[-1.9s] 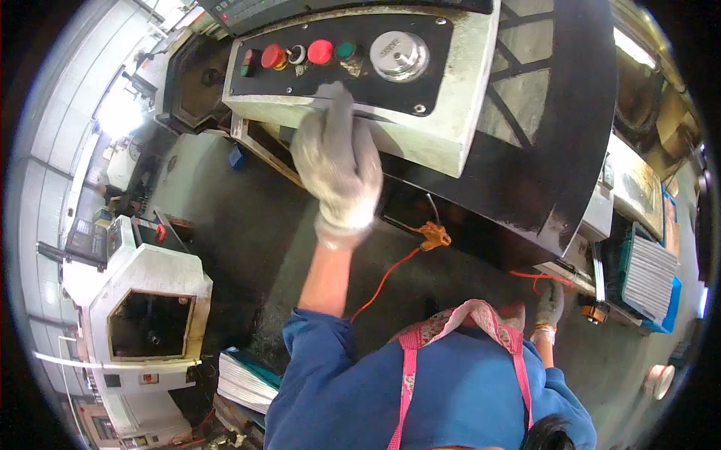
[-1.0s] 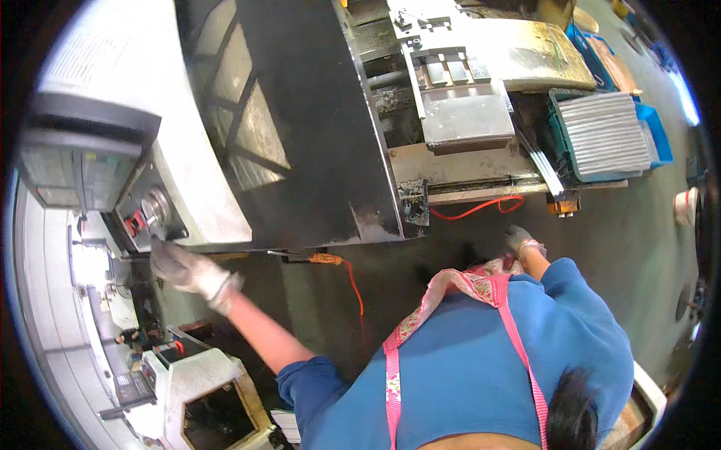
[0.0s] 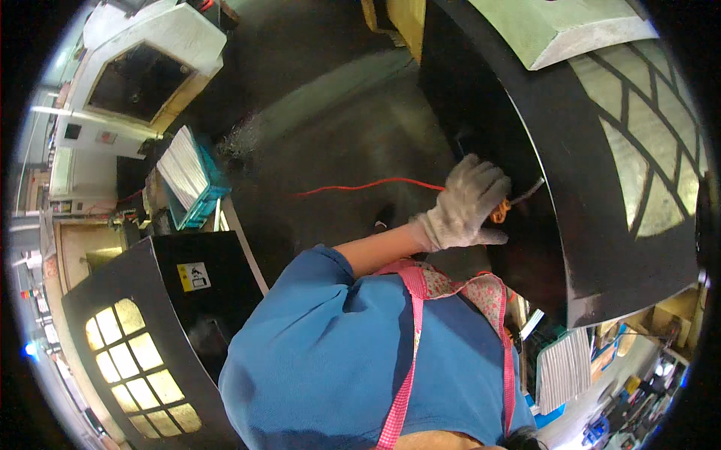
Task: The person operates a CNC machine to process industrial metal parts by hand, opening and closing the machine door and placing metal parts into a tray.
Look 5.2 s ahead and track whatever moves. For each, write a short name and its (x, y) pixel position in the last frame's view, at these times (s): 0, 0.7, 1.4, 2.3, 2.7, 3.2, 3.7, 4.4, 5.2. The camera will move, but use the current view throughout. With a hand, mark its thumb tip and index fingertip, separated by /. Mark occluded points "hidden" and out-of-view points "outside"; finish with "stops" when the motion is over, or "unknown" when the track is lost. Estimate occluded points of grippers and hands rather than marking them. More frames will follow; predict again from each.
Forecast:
orange air blow gun: (500, 208) (488, 202) (240, 189) (212, 186) (197, 184) (208, 185) (215, 185) stops
left hand: (497, 231)/(506, 187) (500, 215)/(500, 182) (259, 185)/(231, 182) (228, 218)/(207, 220) (239, 323)/(234, 335) (250, 337)/(249, 345) (238, 330)/(237, 337) (410, 309)/(416, 316) (390, 327)/(390, 334)
right hand: (481, 306)/(486, 303) (483, 291)/(487, 287) (372, 172)/(369, 164) (220, 196)/(206, 192) (196, 194)/(194, 188) (211, 192)/(205, 189) (215, 193)/(208, 189) stops

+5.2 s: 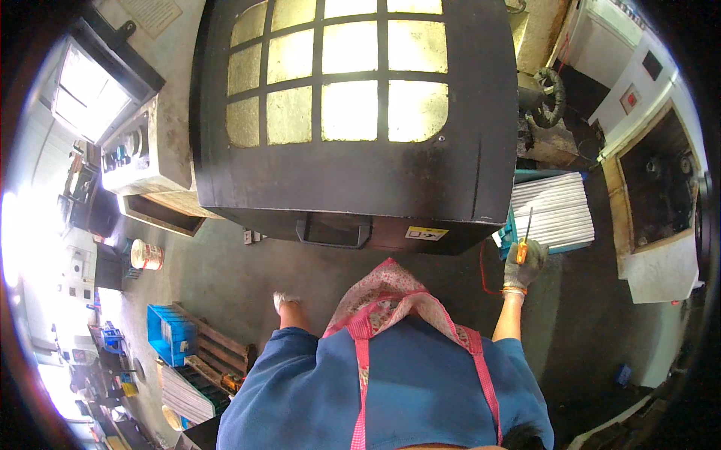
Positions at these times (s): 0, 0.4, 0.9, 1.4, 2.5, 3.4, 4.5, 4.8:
left hand: (299, 304)/(294, 297) (299, 315)/(296, 310) (302, 304)/(297, 296) (303, 310)/(297, 302) (305, 313)/(298, 307) (307, 313)/(301, 303) (308, 319)/(301, 305) (308, 320)/(302, 309)

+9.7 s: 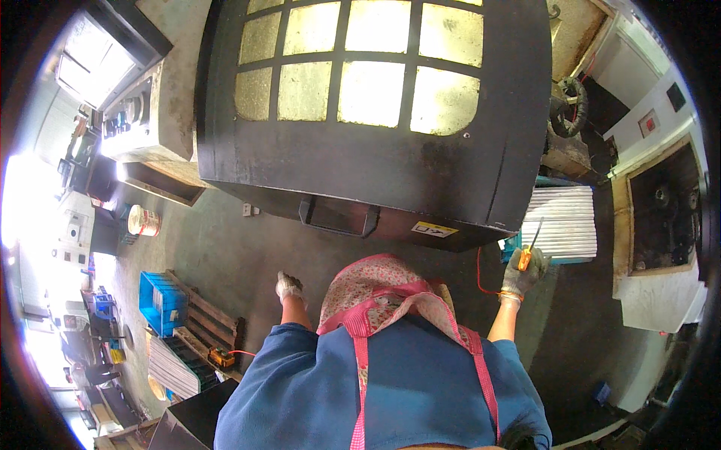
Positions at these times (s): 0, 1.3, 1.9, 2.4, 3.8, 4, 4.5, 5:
left hand: (300, 294)/(295, 288) (298, 293)/(290, 288) (299, 290)/(288, 290) (297, 289)/(289, 285) (284, 267)/(293, 268) (276, 271)/(285, 269) stops

